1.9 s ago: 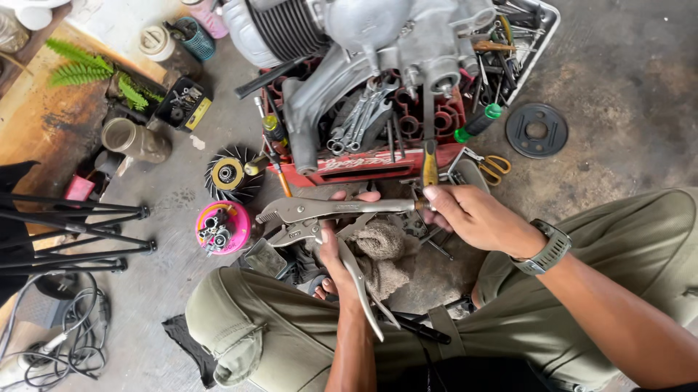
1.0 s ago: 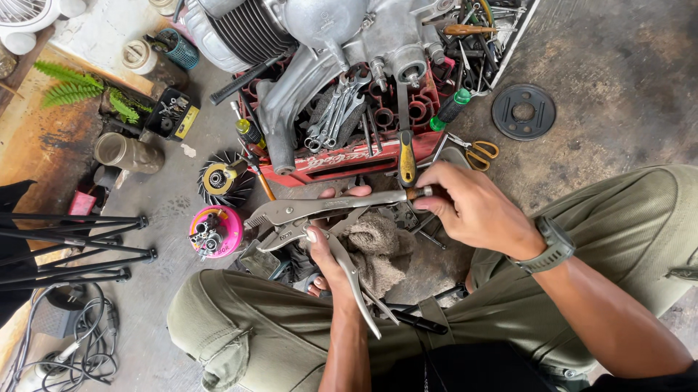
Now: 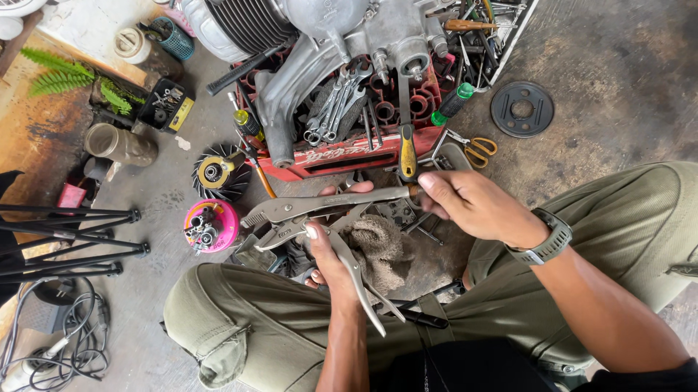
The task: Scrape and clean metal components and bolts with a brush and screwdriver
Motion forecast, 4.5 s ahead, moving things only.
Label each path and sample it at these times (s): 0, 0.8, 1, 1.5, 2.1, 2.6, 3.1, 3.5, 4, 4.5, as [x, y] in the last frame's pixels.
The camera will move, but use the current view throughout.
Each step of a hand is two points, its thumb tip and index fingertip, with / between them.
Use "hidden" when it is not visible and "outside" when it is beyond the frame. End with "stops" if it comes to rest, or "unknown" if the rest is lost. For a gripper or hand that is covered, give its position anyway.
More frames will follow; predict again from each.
silver locking pliers: [304, 216] [300, 214] [300, 214] [301, 211] [294, 219] [283, 225] [285, 222] [284, 224] [284, 223] [289, 221]
dirty beige rag: [374, 248] [367, 247] [370, 247] [370, 247] [359, 255] [349, 264] [354, 259] [353, 255] stops
left hand: [308, 226]/[333, 189] [294, 227]/[330, 185] [299, 227]/[331, 186] [300, 225]/[326, 184] [295, 230]/[317, 192] [296, 244]/[301, 199] [299, 239]/[305, 196] [302, 238]/[305, 196] [299, 236]/[304, 194] [283, 242]/[312, 191]
right hand: [425, 174]/[426, 213] [425, 183]/[425, 202] [417, 188]/[412, 179] [415, 200]/[413, 175] [410, 185]/[417, 205] [401, 220]/[408, 199] [412, 200]/[421, 222] [408, 204]/[408, 203] [406, 208]/[397, 176] [407, 196]/[396, 184]

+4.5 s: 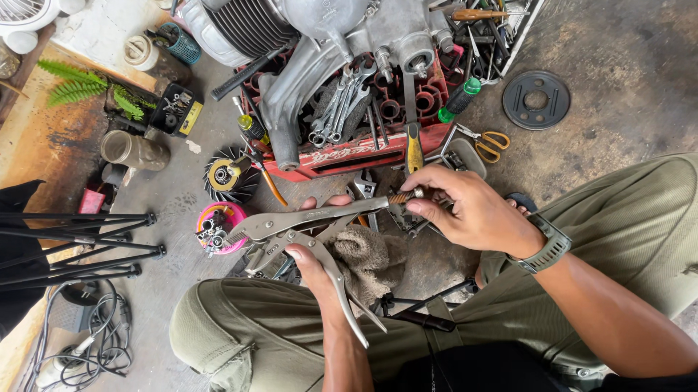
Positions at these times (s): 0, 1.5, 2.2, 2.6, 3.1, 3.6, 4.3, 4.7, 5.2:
silver locking pliers: [292, 229] [300, 224] [301, 224] [297, 223] [298, 223] [306, 226] [310, 217] stops
dirty beige rag: [362, 259] [367, 255] [368, 254] [366, 256] [366, 256] [376, 256] [374, 260] [372, 260] [375, 266]
left hand: [287, 251]/[315, 197] [282, 243]/[320, 193] [286, 241]/[324, 194] [284, 240]/[317, 196] [290, 236]/[319, 194] [343, 227]/[319, 186] [343, 237]/[328, 180] [346, 233]/[331, 182] [347, 244]/[335, 182]
right hand: [412, 201]/[401, 189] [420, 197]/[408, 185] [418, 196]/[406, 184] [421, 200]/[408, 188] [420, 198]/[411, 182] [429, 186]/[413, 176] [430, 178]/[416, 168] stops

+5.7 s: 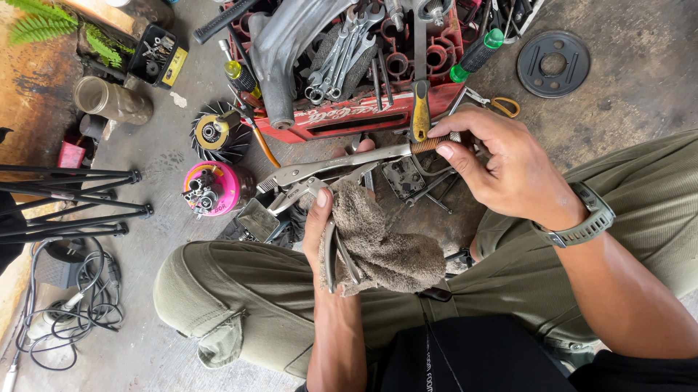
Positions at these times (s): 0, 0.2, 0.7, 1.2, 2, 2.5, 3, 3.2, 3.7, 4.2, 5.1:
silver locking pliers: [316, 176] [316, 174] [317, 176] [315, 183] [342, 176] [334, 191] [315, 193] [258, 213] [232, 218] [221, 219] [196, 224]
dirty beige rag: [380, 246] [379, 242] [375, 247] [376, 243] [396, 228] [406, 241] [385, 236] [330, 238] [300, 244] [292, 239] [255, 240]
left hand: [328, 190]/[344, 139] [329, 193]/[345, 146] [342, 207]/[344, 148] [356, 229]/[334, 148] [404, 196]/[401, 179] [405, 265]/[336, 145] [386, 234]/[308, 154] [327, 227]/[250, 177] [280, 222]/[229, 195] [269, 219]/[220, 197] [238, 227]/[194, 206]
right hand: [442, 144]/[430, 131] [444, 141]/[433, 131] [450, 144]/[441, 131] [454, 144]/[444, 130] [489, 105]/[484, 93] [488, 90]/[471, 86] [461, 99]/[447, 65] [445, 113]/[449, 121] [391, 204]/[407, 210] [262, 103]/[266, 96] [245, 97]/[257, 92]

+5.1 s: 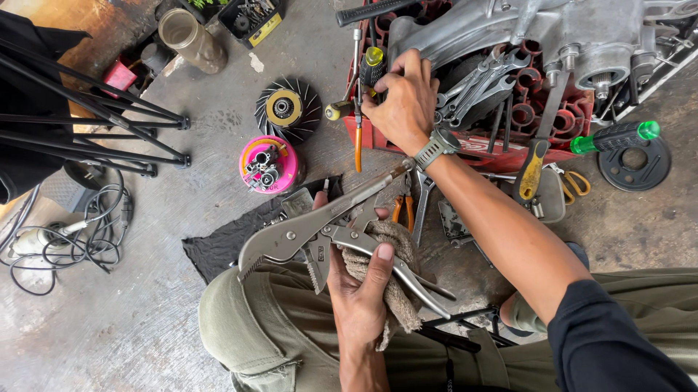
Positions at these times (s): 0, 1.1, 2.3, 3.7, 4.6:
silver locking pliers: [329, 223] [314, 208] [509, 242] [478, 241] [474, 228]
dirty beige rag: [390, 261] [370, 247] [576, 318] [553, 317] [543, 317]
small red-handled screwdriver: hidden [386, 97] [634, 307] [608, 302] [604, 277]
left hand: [386, 244]/[321, 200] [368, 221]/[310, 189] [587, 305]/[517, 212] [553, 297]/[481, 208] [550, 288]/[475, 201]
right hand: [366, 95]/[380, 95] [367, 102]/[377, 87] [616, 309]/[632, 294] [593, 298]/[608, 287] [583, 279]/[598, 265]

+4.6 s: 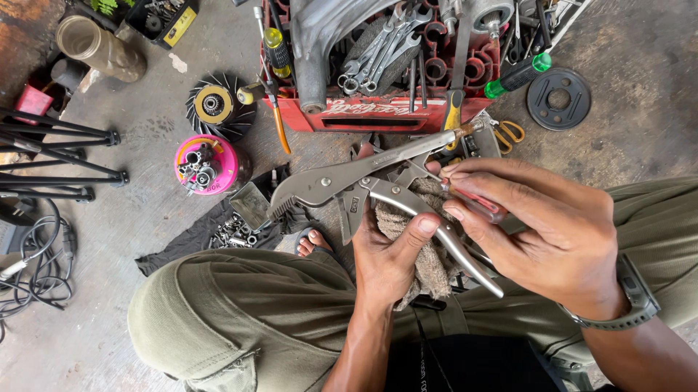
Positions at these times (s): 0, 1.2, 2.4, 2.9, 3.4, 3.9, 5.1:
silver locking pliers: [365, 177] [366, 179] [387, 184] [383, 164] [409, 131] [431, 137] [384, 142]
dirty beige rag: [425, 245] [430, 248] [463, 248] [448, 231] [467, 245] [468, 170] [468, 170]
small red-handled screwdriver: [464, 194] [469, 223] [486, 125] [441, 114] [523, 35] [563, 43] [505, 88]
left hand: [433, 218]/[370, 154] [423, 215]/[405, 177] [437, 214]/[430, 182] [415, 186]/[420, 192] [465, 232]/[435, 193] [379, 189]/[419, 177] [418, 186]/[435, 193]
right hand: [448, 200]/[456, 184] [457, 224]/[459, 209] [478, 111]/[485, 104] [453, 105]/[455, 90] [508, 35]/[525, 21] [552, 43]/[563, 32] [486, 91]/[498, 77]

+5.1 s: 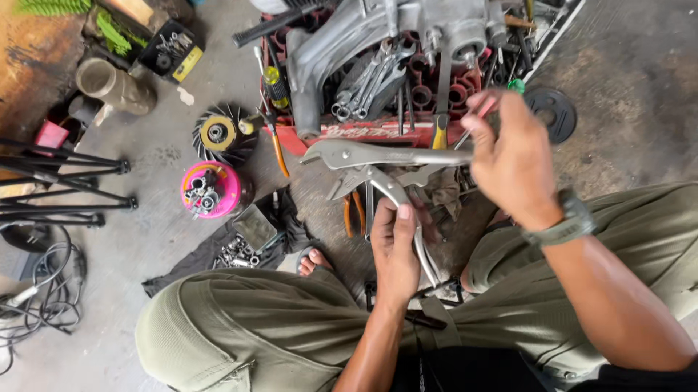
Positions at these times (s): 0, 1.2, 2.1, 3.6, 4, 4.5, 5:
silver locking pliers: [373, 164] [405, 176] [384, 172] stops
small red-handled screwdriver: [479, 114] [653, 132] [508, 179] [464, 215] [465, 214] [479, 180] [467, 180]
left hand: [406, 204]/[422, 210] [404, 154]/[409, 167] [384, 147]/[365, 182] [382, 156]/[380, 138] [378, 156]/[375, 178] [384, 153]/[372, 191] [380, 151]/[361, 189]
right hand: [462, 118]/[471, 105] [654, 149]/[667, 112] [488, 196]/[504, 168] [450, 216]/[459, 198] [444, 215]/[460, 196] [464, 183]/[484, 167] [442, 189]/[466, 169]

